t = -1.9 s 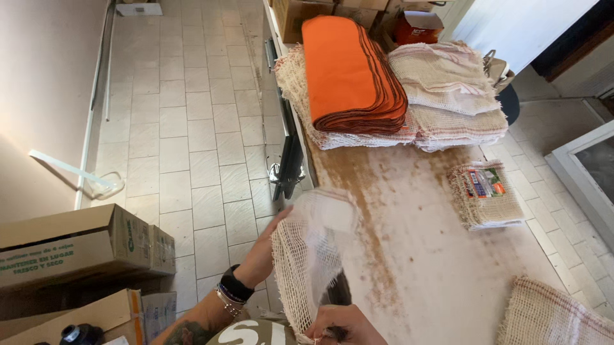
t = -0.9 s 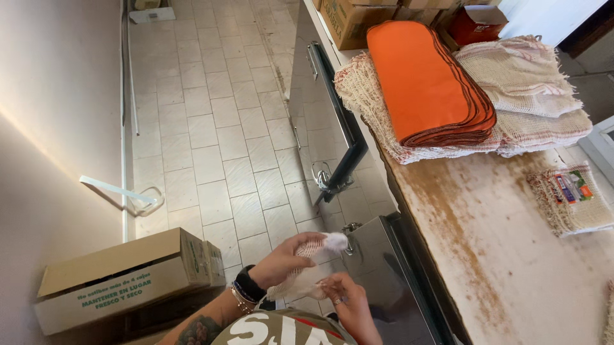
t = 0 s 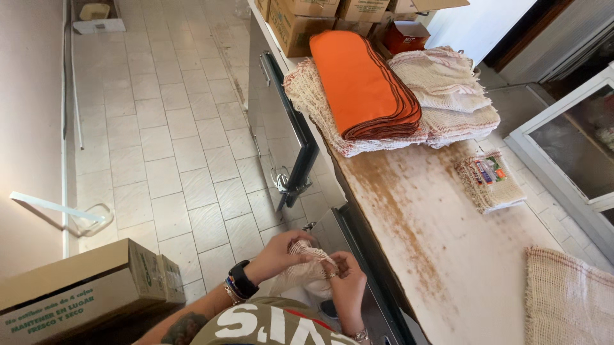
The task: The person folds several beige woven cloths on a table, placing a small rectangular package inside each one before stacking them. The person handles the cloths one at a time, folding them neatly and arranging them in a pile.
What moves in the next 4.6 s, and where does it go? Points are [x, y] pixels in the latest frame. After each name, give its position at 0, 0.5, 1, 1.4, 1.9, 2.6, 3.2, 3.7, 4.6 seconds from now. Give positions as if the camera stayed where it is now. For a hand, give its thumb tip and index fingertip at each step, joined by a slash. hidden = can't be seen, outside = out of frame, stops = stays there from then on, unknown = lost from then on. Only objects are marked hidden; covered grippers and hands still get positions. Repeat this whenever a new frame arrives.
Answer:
beige woven cloth with label: [305, 270] [301, 268] [319, 286] [330, 278] [328, 271] [333, 252] [334, 266] [339, 260] [297, 272]
left hand: [313, 258]/[315, 243] [312, 242]/[312, 238] [332, 265]/[333, 264] [334, 247]/[345, 230] [335, 250]/[343, 231] [292, 257]/[311, 245] [283, 252]/[292, 255] [281, 253]/[291, 251] [297, 250]/[278, 248]
right hand: [323, 263]/[329, 259] [317, 273]/[323, 269] [324, 279]/[327, 276] [344, 260]/[361, 251] [333, 253]/[348, 250] [350, 238]/[354, 237] [369, 244]/[375, 243] [381, 243]/[388, 242] [351, 294]/[345, 283]

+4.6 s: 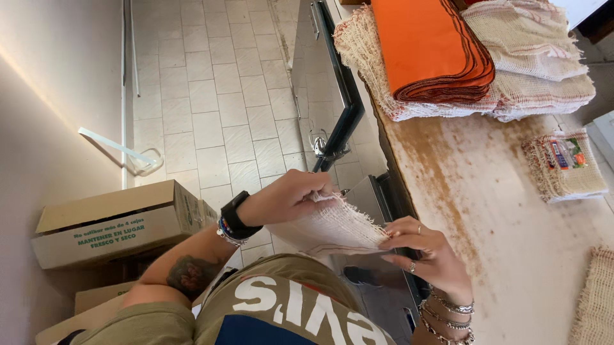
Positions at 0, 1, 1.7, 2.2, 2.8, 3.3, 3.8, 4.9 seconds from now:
beige woven cloth with label: [331, 227] [354, 239] [460, 236] [475, 225] [469, 201] [456, 187] [451, 180] [444, 180]
left hand: [334, 205]/[315, 200] [322, 233]/[328, 221] [450, 172]/[443, 166] [430, 174]/[441, 166] [420, 190]/[431, 181] [415, 184]/[420, 176] [425, 200]/[424, 190] [403, 171]/[405, 164]
right hand: [384, 260]/[380, 247] [376, 253]/[358, 206] [491, 291]/[532, 264] [482, 273]/[523, 262] [479, 222]/[521, 210] [453, 199]/[496, 181] [429, 175]/[460, 173] [469, 170]/[472, 164]

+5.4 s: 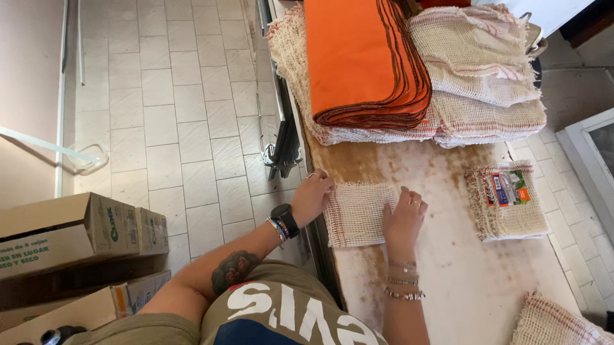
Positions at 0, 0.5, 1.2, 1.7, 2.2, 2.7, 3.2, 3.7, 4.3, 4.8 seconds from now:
beige woven cloth with label: [363, 214] [366, 216] [358, 251] [346, 252] [370, 253] [373, 245] [434, 232] [530, 209] [521, 202] [521, 202]
beige woven cloth with label: [556, 323] [556, 323] [556, 323] [556, 323] [556, 323] [556, 323] [556, 323] [556, 323] outside outside
left hand: [329, 194]/[330, 190] [335, 236]/[327, 212] [338, 239]/[340, 234] [344, 231]/[336, 203] outside [373, 222]/[375, 191] [419, 198]/[419, 187] [511, 173]/[524, 174] [410, 207]/[405, 209] [312, 217]/[313, 220]
right hand: [387, 207]/[403, 190] [328, 254]/[344, 227] [362, 250]/[370, 242] [356, 259]/[362, 245] [398, 261]/[401, 251] [385, 249]/[393, 229] [468, 264]/[472, 271] [515, 227]/[571, 228] outside outside

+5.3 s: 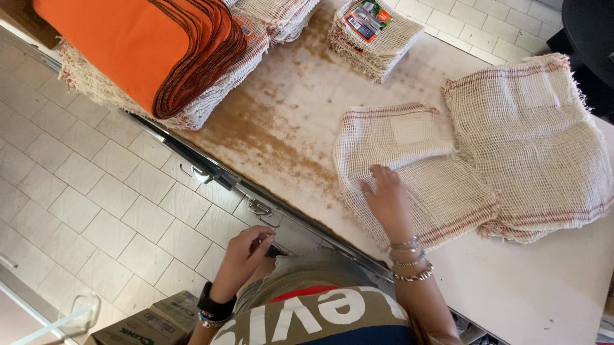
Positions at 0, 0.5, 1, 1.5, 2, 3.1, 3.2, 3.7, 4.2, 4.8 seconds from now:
beige woven cloth with label: [413, 174] [397, 184] [327, 166] [311, 158] [321, 159] [315, 162] [312, 156] [309, 120] [296, 113] [302, 117]
left hand: [270, 239]/[274, 234] [346, 165]/[337, 152] [296, 125]/[295, 92] [307, 214]/[305, 211] [315, 215]/[310, 214] [320, 223]/[311, 209] [316, 219]/[315, 199] [269, 103]/[263, 85] [262, 109]/[263, 97] [276, 152]/[281, 149]
right hand: [359, 182]/[370, 170] [401, 236]/[406, 223] [377, 220]/[382, 199] [396, 190]/[393, 180] [410, 184]/[413, 181] [414, 154]/[416, 159] [423, 165]/[406, 167] [363, 95]/[369, 80] [358, 90]/[354, 69] [381, 134]/[379, 126]

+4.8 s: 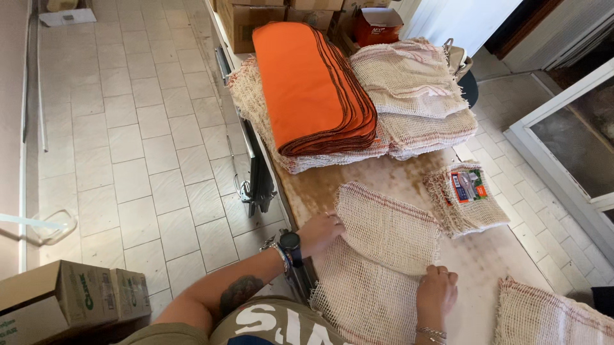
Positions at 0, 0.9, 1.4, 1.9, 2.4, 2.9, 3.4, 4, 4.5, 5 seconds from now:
beige woven cloth with label: [387, 228] [310, 214] [311, 217] [261, 242] [266, 293] [284, 297] [320, 292] [344, 279] [361, 264] [419, 225]
left hand: [338, 232]/[344, 233] [307, 186]/[317, 189] [360, 245]/[362, 240] [204, 215]/[205, 213] [286, 259]/[285, 236] [299, 258]/[311, 256] [335, 267]/[345, 259] [334, 273]/[351, 256] [341, 250]/[339, 243] [372, 239]/[397, 236]
right hand: [427, 278]/[429, 270] [337, 274]/[358, 252] [310, 271]/[336, 237] [344, 260]/[344, 254] [312, 267]/[311, 259] [320, 272]/[325, 265] [345, 262]/[353, 258] [370, 256]/[368, 257] [406, 256]/[419, 261] [435, 272]/[450, 275]

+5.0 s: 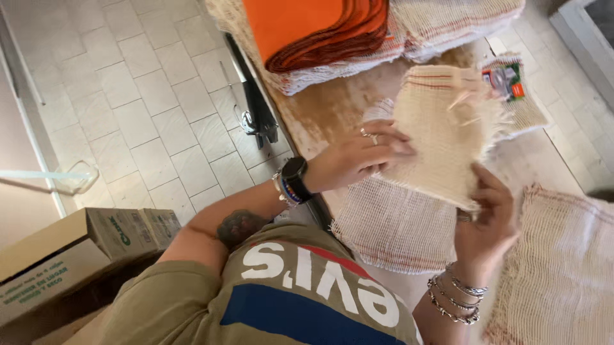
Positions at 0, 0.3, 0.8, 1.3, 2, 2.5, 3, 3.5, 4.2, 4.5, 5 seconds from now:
beige woven cloth with label: [443, 134] [389, 181] [391, 182] [396, 182] [412, 172] [438, 155] [510, 96] [502, 96] stops
beige woven cloth with label: [393, 218] [393, 218] [393, 218] [393, 218] [393, 218] [393, 218] [393, 218] [393, 218] [425, 197] [383, 208] [383, 189]
left hand: [384, 157]/[415, 151] [354, 199]/[357, 195] [349, 203]/[355, 200] [357, 201]/[363, 194] [372, 144]/[373, 139] [397, 130]/[422, 115] [485, 71]/[500, 57] [423, 141]/[420, 142] [347, 232]/[345, 223] [329, 216]/[327, 206] [352, 145]/[364, 131]
right hand: [459, 186]/[476, 188] [406, 230]/[407, 216] [441, 184]/[447, 170] [400, 182]/[410, 160] [439, 177]/[453, 171] [451, 187]/[470, 168] [510, 124]/[538, 117] [463, 212]/[459, 208] [434, 276]/[437, 270] [418, 272]/[414, 263] [443, 182]/[445, 175]

